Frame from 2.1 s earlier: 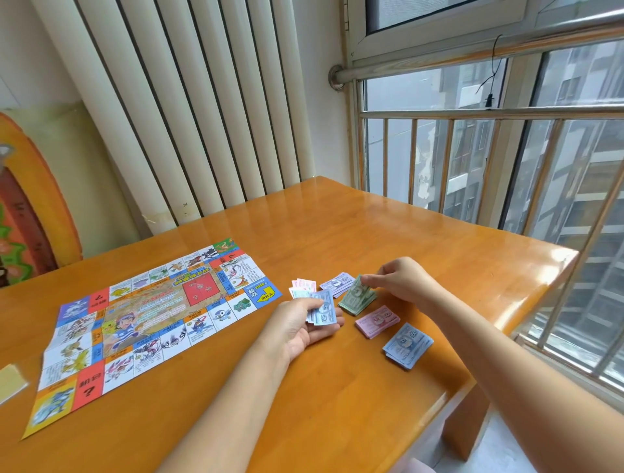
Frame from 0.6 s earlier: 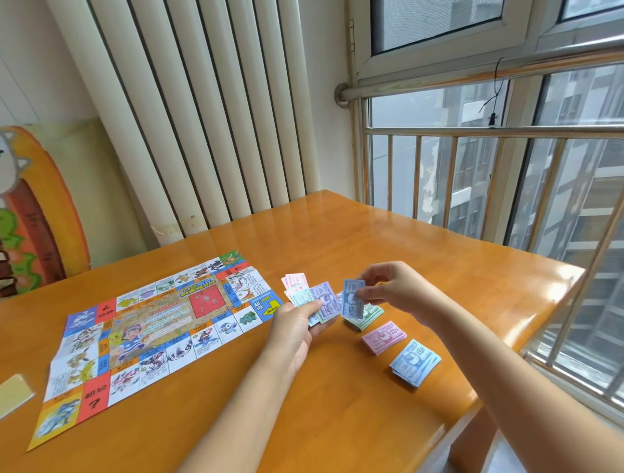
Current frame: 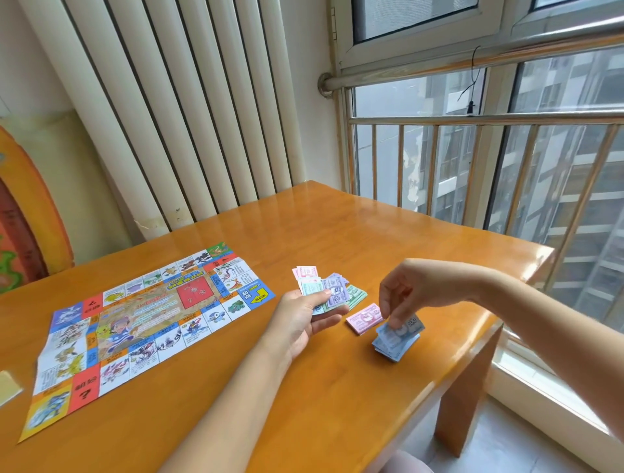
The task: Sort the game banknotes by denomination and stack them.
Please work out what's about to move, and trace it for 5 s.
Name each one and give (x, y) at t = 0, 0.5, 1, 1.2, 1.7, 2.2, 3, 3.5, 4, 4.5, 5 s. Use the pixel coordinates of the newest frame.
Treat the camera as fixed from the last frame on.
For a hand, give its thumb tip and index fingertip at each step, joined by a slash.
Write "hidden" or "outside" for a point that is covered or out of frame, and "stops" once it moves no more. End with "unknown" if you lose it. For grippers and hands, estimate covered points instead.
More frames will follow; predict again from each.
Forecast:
bunch of mixed game banknotes: (320, 290) (319, 292) (330, 292) (335, 291) (315, 277) (290, 290) (288, 277) (306, 280) (305, 290) (307, 289) (316, 276)
blue game banknote: (401, 330) (393, 340) stops
purple game banknote: (333, 292) (333, 295) (346, 295) (351, 294) (334, 279) (333, 274) (329, 282) stops
green game banknote: hidden hidden hidden hidden hidden (296, 288) (299, 273) (349, 256) (347, 288) (348, 298) (358, 290)
left hand: (333, 294)/(335, 293) (333, 297)/(335, 297) (344, 295)/(341, 297) (348, 294)/(348, 295) (327, 280)/(335, 278) (297, 294)/(301, 291) (297, 281)/(299, 277) (313, 286)/(327, 287) (314, 297)/(327, 299) (315, 296)/(327, 299) (327, 279)/(336, 278)
right hand: (389, 328)/(385, 319) (404, 353)/(371, 327) (399, 356)/(371, 338) (375, 314)/(374, 299) (336, 283)/(344, 289) (336, 262)/(329, 264) (314, 253)/(318, 264) (343, 253)/(344, 256) (337, 287)/(334, 285) (336, 298)/(331, 292) (322, 263)/(332, 273)

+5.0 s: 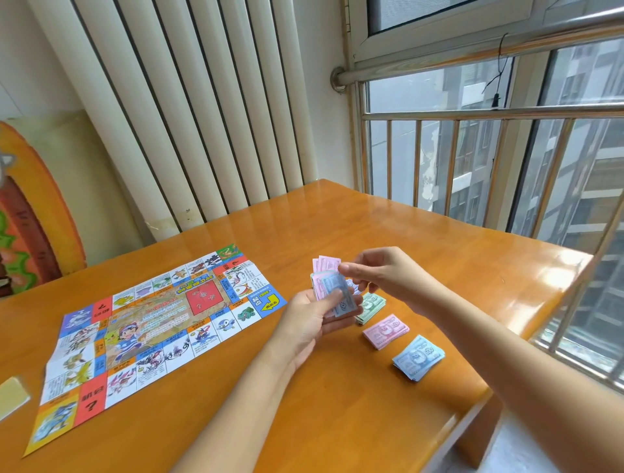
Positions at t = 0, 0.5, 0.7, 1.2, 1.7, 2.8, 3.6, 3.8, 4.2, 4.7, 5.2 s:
bunch of mixed game banknotes: (331, 286) (344, 289) (353, 298) (369, 339) (376, 339) (376, 306) (358, 295) (357, 296) (353, 296) (355, 291) (350, 293)
blue game banknote: (337, 294) (370, 279) (401, 267) (432, 328) (425, 362) (418, 361) stops
pink game banknotes: hidden (348, 296) (354, 303) (367, 345) (374, 344) (394, 319) (407, 282) (408, 284) (416, 283) (384, 310) (395, 308)
left hand: (343, 289)/(353, 288) (347, 285)/(365, 289) (354, 296)/(372, 309) (374, 343)/(387, 355) (380, 344)/(389, 356) (386, 311)/(400, 319) (361, 301)/(377, 303) (362, 301)/(372, 302) (364, 301)/(368, 305) (375, 303)/(378, 304) (360, 300)/(369, 303)
right hand: (338, 273)/(348, 282) (365, 267)/(368, 281) (396, 253)/(400, 263) (415, 323)/(408, 321) (413, 353)/(399, 337) (387, 303)/(397, 313) (408, 287)/(404, 284) (406, 295)/(403, 288) (409, 298)/(409, 295) (392, 301)/(401, 314) (388, 311)/(390, 303)

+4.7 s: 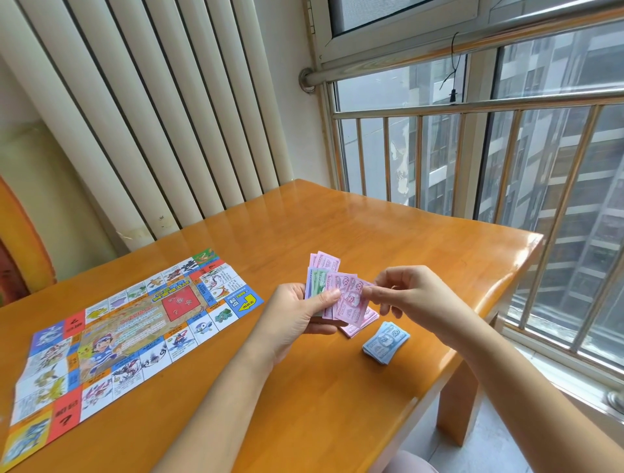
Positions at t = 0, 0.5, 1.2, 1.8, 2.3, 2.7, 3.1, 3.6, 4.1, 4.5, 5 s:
bunch of mixed game banknotes: (323, 283) (318, 285) (300, 278) (290, 277) (295, 279) (294, 274) (289, 270) (352, 238) (356, 248) (301, 268) (311, 305)
pink game banknotes: (351, 298) (362, 296) (360, 269) (337, 265) (347, 256) (334, 263) (379, 250) (388, 266) (386, 270) (358, 290) (355, 318)
left hand: (341, 293)/(345, 294) (328, 291)/(337, 293) (319, 284)/(321, 278) (319, 276)/(315, 265) (321, 278)/(319, 270) (326, 277)/(323, 268) (300, 281)/(317, 277) (357, 243)/(378, 248) (359, 250)/(383, 250) (304, 277)/(329, 283) (317, 314)/(343, 320)
right hand: (357, 289)/(367, 301) (355, 300)/(357, 292) (359, 271)/(363, 268) (336, 269)/(345, 278) (347, 266)/(345, 267) (335, 272)/(332, 271) (387, 254)/(387, 254) (396, 268)/(399, 270) (391, 265)/(390, 264) (359, 291)/(359, 290) (354, 312)/(350, 304)

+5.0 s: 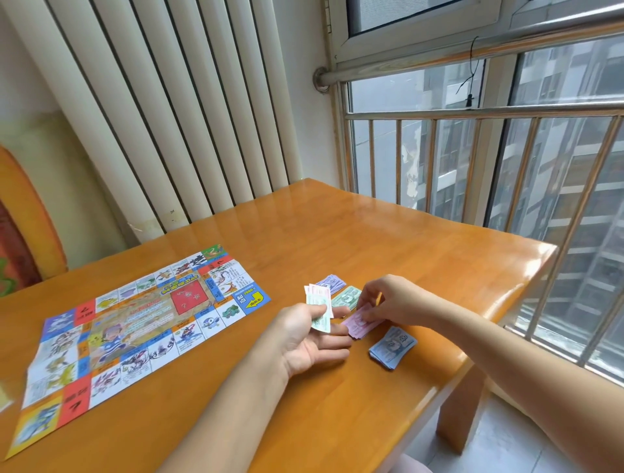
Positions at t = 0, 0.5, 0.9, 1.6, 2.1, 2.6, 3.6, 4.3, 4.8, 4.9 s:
bunch of mixed game banknotes: (319, 305) (322, 292) (316, 284) (299, 275) (318, 274) (338, 276) (353, 302) (361, 320) stops
green game banknotes: hidden (317, 301) (334, 298) (343, 295) (413, 281) (425, 277) stops
purple game banknote: hidden hidden (317, 279) (324, 286) (394, 278) hidden hidden hidden hidden (396, 281)
left hand: (325, 315)/(350, 322) (346, 306)/(351, 309) (323, 293)/(333, 290) (317, 280)/(321, 275) (325, 278)/(328, 283) (339, 276)/(348, 272) (357, 319)/(337, 296) (366, 334)/(349, 316) (371, 325)/(349, 314) (360, 299)/(351, 298)
right hand: (361, 315)/(358, 306) (325, 299)/(340, 305) (327, 289)/(335, 291) (333, 290)/(336, 284) (404, 278)/(405, 270) (347, 286)/(349, 273) (353, 296)/(355, 293) (376, 327)/(355, 306) (378, 303)/(367, 286) (405, 277)/(397, 259)

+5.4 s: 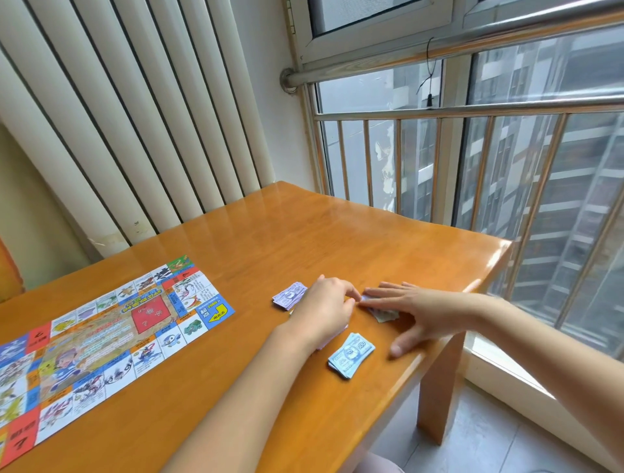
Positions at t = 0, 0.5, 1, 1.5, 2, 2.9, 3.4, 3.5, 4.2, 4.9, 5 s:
green game banknotes: (383, 312) (451, 359) (353, 288) (277, 254) (279, 250) (278, 282) (277, 273) (284, 274) (309, 311) stops
purple game banknote: (365, 299) (415, 348) (332, 293) (271, 272) (280, 275) (251, 294) (248, 297) (248, 314) (276, 333) (269, 305) (267, 285)
left hand: (351, 291)/(361, 289) (373, 308)/(384, 310) (343, 281)/(351, 289) (274, 256)/(278, 259) (274, 269)/(280, 261) (267, 285)/(260, 290) (257, 281)/(254, 288) (259, 300)/(262, 307) (288, 320)/(296, 325) (265, 299)/(282, 300) (258, 278)/(275, 271)
right hand: (388, 354)/(355, 297) (425, 342)/(399, 333) (346, 293)/(343, 287) (302, 238)/(301, 239) (286, 256)/(288, 258) (282, 269)/(269, 268) (285, 269)/(288, 266) (295, 274)/(299, 272) (327, 311)/(315, 289) (298, 280)/(298, 281) (292, 267)/(295, 281)

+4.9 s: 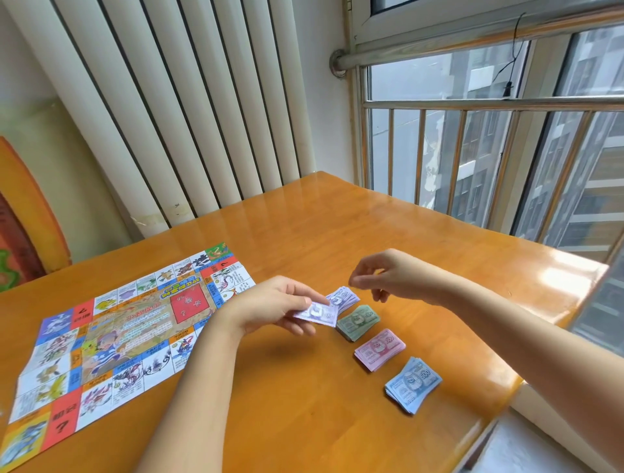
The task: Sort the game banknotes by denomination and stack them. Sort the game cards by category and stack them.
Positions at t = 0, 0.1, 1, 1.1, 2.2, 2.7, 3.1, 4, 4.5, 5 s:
purple game banknote: (318, 312) (317, 289) (336, 301) stops
deck of red game cards: hidden hidden hidden hidden hidden outside outside outside outside (105, 430)
left hand: (312, 304)/(330, 307) (306, 280)/(325, 274) (339, 318)/(323, 289) (338, 317)/(326, 291) (267, 295)/(247, 330) outside outside outside outside/(134, 403) (151, 385)/(159, 360)
right hand: (350, 287)/(349, 287) (345, 273)/(346, 288) (353, 298)/(339, 281) (357, 307)/(333, 289) (288, 262)/(312, 265) (79, 454)/(100, 394) outside outside (143, 458)/(153, 418) (168, 387)/(179, 404)

